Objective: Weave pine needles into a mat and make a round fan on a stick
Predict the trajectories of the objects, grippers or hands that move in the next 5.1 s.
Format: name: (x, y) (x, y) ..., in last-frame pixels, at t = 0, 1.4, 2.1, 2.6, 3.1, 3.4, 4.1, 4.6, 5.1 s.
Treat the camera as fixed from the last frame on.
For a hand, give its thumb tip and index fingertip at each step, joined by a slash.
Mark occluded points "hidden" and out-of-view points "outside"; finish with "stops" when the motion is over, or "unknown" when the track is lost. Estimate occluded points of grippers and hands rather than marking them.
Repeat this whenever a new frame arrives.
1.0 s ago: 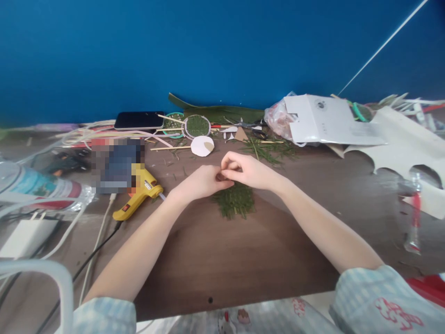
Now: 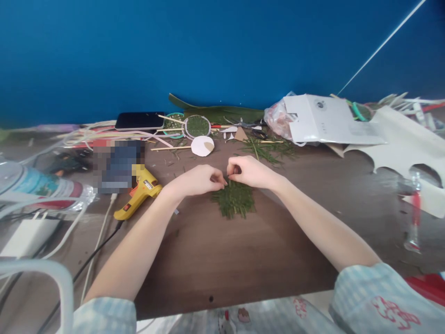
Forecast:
right hand: (232, 178)/(232, 177) (232, 178)/(232, 178) (234, 176)/(223, 177) (233, 175)/(223, 177) (236, 177)/(224, 177) (236, 180)/(224, 176) (238, 182)/(229, 182) (239, 183)/(228, 184) (236, 186)/(231, 180)

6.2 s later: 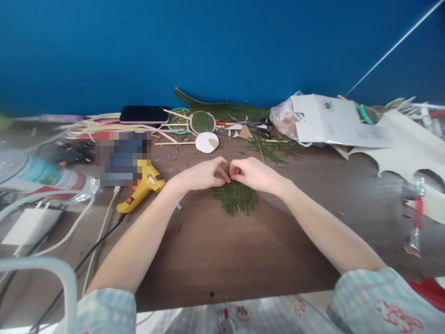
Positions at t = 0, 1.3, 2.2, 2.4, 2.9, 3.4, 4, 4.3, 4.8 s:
left hand: (223, 184)/(230, 172) (225, 182)/(230, 174) (240, 179)/(236, 182) (236, 173)/(234, 183) (229, 177)/(228, 186) (230, 177)/(228, 187) (229, 178)/(227, 187) (228, 178)/(227, 187) (238, 179)/(234, 183)
right hand: (236, 177)/(233, 179) (249, 177)/(255, 177) (229, 173)/(237, 177) (234, 163)/(236, 170) (239, 179)/(237, 174) (240, 179)/(237, 173) (237, 177)/(237, 176) (240, 177)/(241, 177) (241, 182)/(241, 175)

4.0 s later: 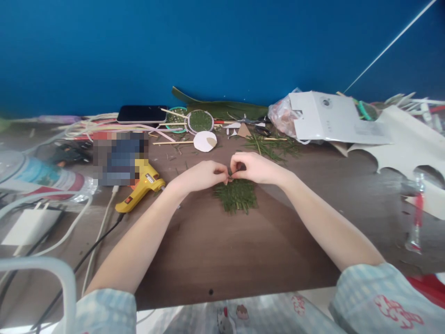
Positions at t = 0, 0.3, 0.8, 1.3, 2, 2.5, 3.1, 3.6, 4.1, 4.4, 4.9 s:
left hand: (227, 176)/(225, 186) (225, 177)/(225, 185) (235, 177)/(233, 182) (228, 179)/(234, 178) (235, 182)/(235, 182) (230, 177)/(232, 178) (234, 176)/(235, 178) (233, 177)/(236, 180) (243, 178)/(237, 180) (235, 175)/(234, 181) (234, 177)/(231, 179)
right hand: (235, 176)/(235, 175) (238, 176)/(239, 176) (239, 180)/(239, 173) (248, 174)/(244, 174) (246, 180)/(247, 179) (245, 180)/(246, 179) (244, 181)/(246, 179) (244, 181)/(246, 179) (240, 172)/(237, 166) (247, 169)/(241, 169) (243, 181)/(238, 174)

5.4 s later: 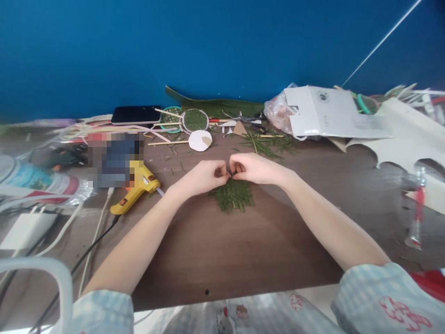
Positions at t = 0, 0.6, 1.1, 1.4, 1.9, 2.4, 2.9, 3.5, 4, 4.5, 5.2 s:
left hand: (226, 179)/(223, 180) (231, 180)/(232, 180) (226, 179)/(234, 178) (225, 178)/(233, 177) (225, 179)/(230, 176) (224, 178)/(230, 176) (223, 179)/(233, 176) (233, 180)/(235, 181) (230, 178)/(232, 183) stops
right hand: (238, 177)/(236, 174) (237, 181)/(237, 176) (239, 174)/(237, 171) (244, 175)/(239, 176) (234, 177)/(236, 180) (235, 174)/(235, 173) (248, 176)/(252, 174) (240, 173)/(245, 175) (242, 174)/(239, 172) (243, 183)/(239, 173) (244, 183)/(240, 174)

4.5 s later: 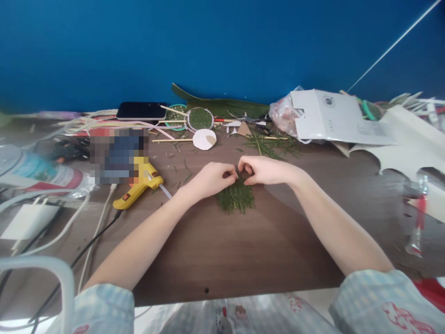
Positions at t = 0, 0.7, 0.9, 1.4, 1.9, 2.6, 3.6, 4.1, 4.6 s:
left hand: (233, 178)/(235, 182) (233, 178)/(234, 182) (233, 178)/(235, 182) (233, 178)/(235, 183) (233, 178)/(235, 183) (233, 178)/(236, 182) (236, 173)/(235, 181) (234, 175)/(241, 177) (231, 176)/(241, 175)
right hand: (246, 183)/(243, 173) (247, 183)/(244, 174) (247, 183)/(242, 173) (246, 180)/(243, 173) (246, 182)/(243, 174) (247, 181)/(243, 175) (246, 179)/(246, 179) (246, 172)/(246, 172) (251, 173)/(249, 174)

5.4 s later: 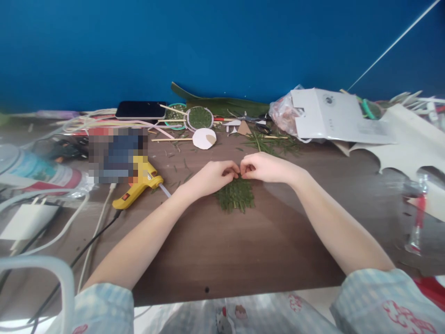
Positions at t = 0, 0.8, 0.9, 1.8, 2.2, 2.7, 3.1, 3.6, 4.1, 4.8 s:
woven green pine needle mat: (235, 192) (235, 193) (235, 193) (240, 189) (240, 188) (238, 181) stops
left hand: (230, 175)/(240, 176) (229, 176)/(238, 176) (229, 177)/(239, 176) (227, 175)/(232, 173) (229, 182)/(227, 171) stops
right hand: (246, 176)/(245, 179) (242, 175)/(241, 173) (242, 175)/(243, 171) (242, 165)/(244, 166) (244, 182)/(245, 174) (241, 173)/(240, 166) stops

